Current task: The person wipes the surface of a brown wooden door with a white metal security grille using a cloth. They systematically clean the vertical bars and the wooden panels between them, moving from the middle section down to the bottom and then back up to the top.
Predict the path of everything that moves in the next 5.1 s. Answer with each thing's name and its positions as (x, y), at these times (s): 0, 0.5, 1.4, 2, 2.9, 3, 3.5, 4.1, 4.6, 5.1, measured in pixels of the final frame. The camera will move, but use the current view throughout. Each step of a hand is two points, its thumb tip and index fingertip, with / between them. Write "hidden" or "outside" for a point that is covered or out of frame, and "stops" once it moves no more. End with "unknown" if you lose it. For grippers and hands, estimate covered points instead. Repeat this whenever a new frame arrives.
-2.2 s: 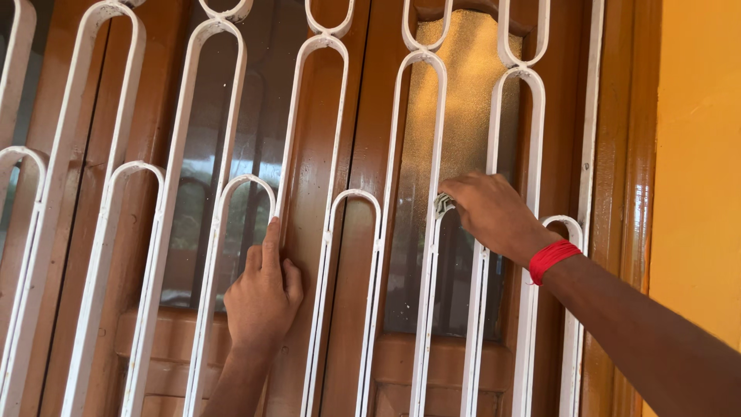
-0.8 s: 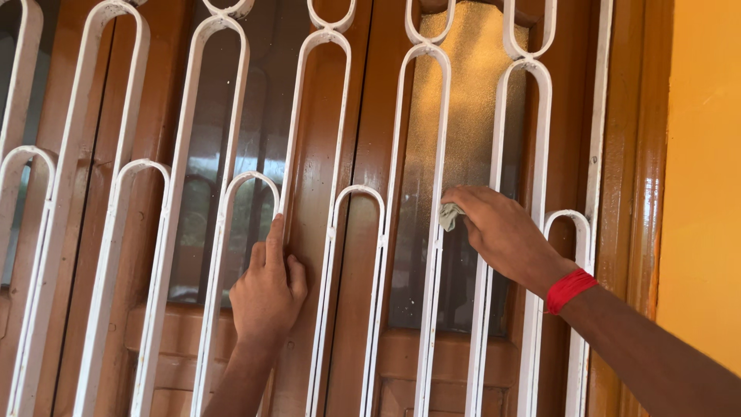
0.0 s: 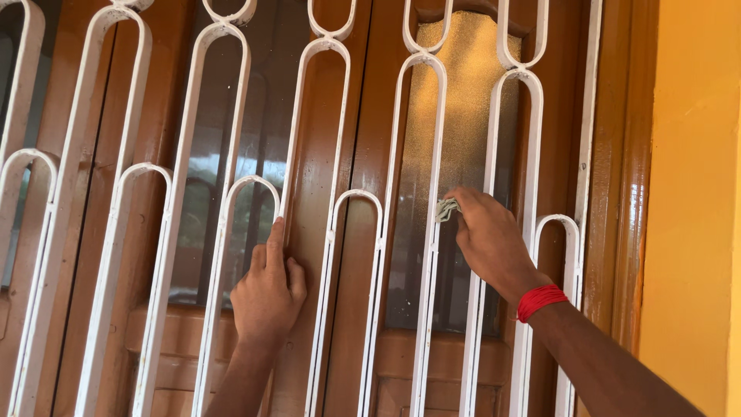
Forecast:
small pale green cloth: (446, 210) (512, 135) (495, 185) (497, 193) (488, 152) (491, 109) (488, 120) (513, 130) (533, 79) (534, 132)
left hand: (287, 262)/(275, 221) (285, 262)/(272, 221) (288, 264)/(272, 220) (287, 267)/(271, 220) (299, 177)/(277, 178) (299, 177)/(279, 181) (297, 180)/(277, 184) (298, 187)/(278, 187) stops
right hand: (466, 218)/(450, 197) (524, 154)/(518, 125) (493, 190)/(482, 185) (496, 200)/(483, 192) (491, 154)/(488, 153) (493, 107)/(491, 109) (495, 113)/(491, 111) (531, 134)/(521, 113) (530, 95)/(532, 91) (540, 127)/(518, 130)

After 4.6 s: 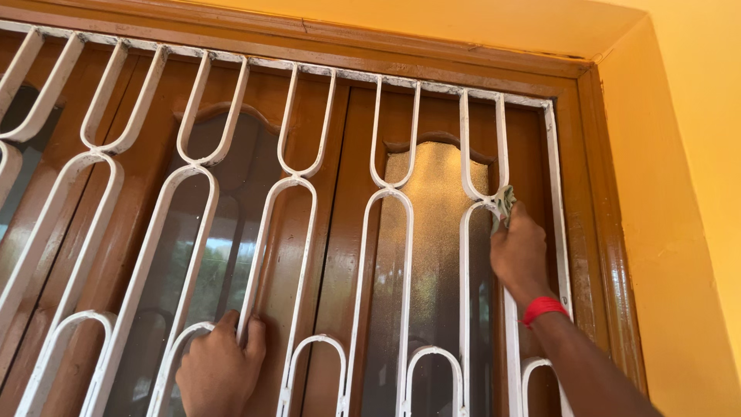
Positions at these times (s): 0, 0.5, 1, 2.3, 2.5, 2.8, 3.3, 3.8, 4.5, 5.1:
small pale green cloth: (504, 205) (511, 256) (506, 223) (506, 228) (499, 214) (508, 263) (501, 212) (501, 215) (504, 219) (468, 225)
right hand: (502, 220)/(503, 215) (517, 251)/(495, 252) (506, 210)/(512, 207) (482, 262)/(498, 241) (484, 247)/(493, 225) (489, 304)/(502, 286) (492, 257)/(494, 227) (508, 238)/(507, 209) (493, 216)/(501, 211) (473, 208)/(456, 216)

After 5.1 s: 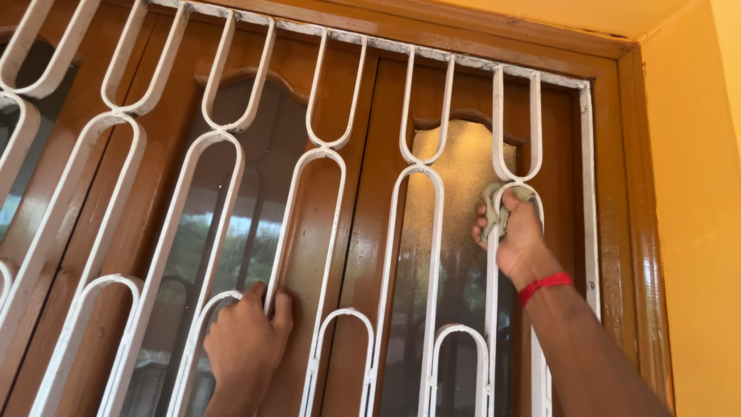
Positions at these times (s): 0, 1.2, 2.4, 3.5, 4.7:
small pale green cloth: (500, 206) (482, 270) (492, 295) (500, 299) (461, 337)
right hand: (506, 189)/(489, 196) (479, 266)/(481, 253) (503, 304)/(492, 281) (503, 297)/(494, 295) (489, 366)/(474, 331)

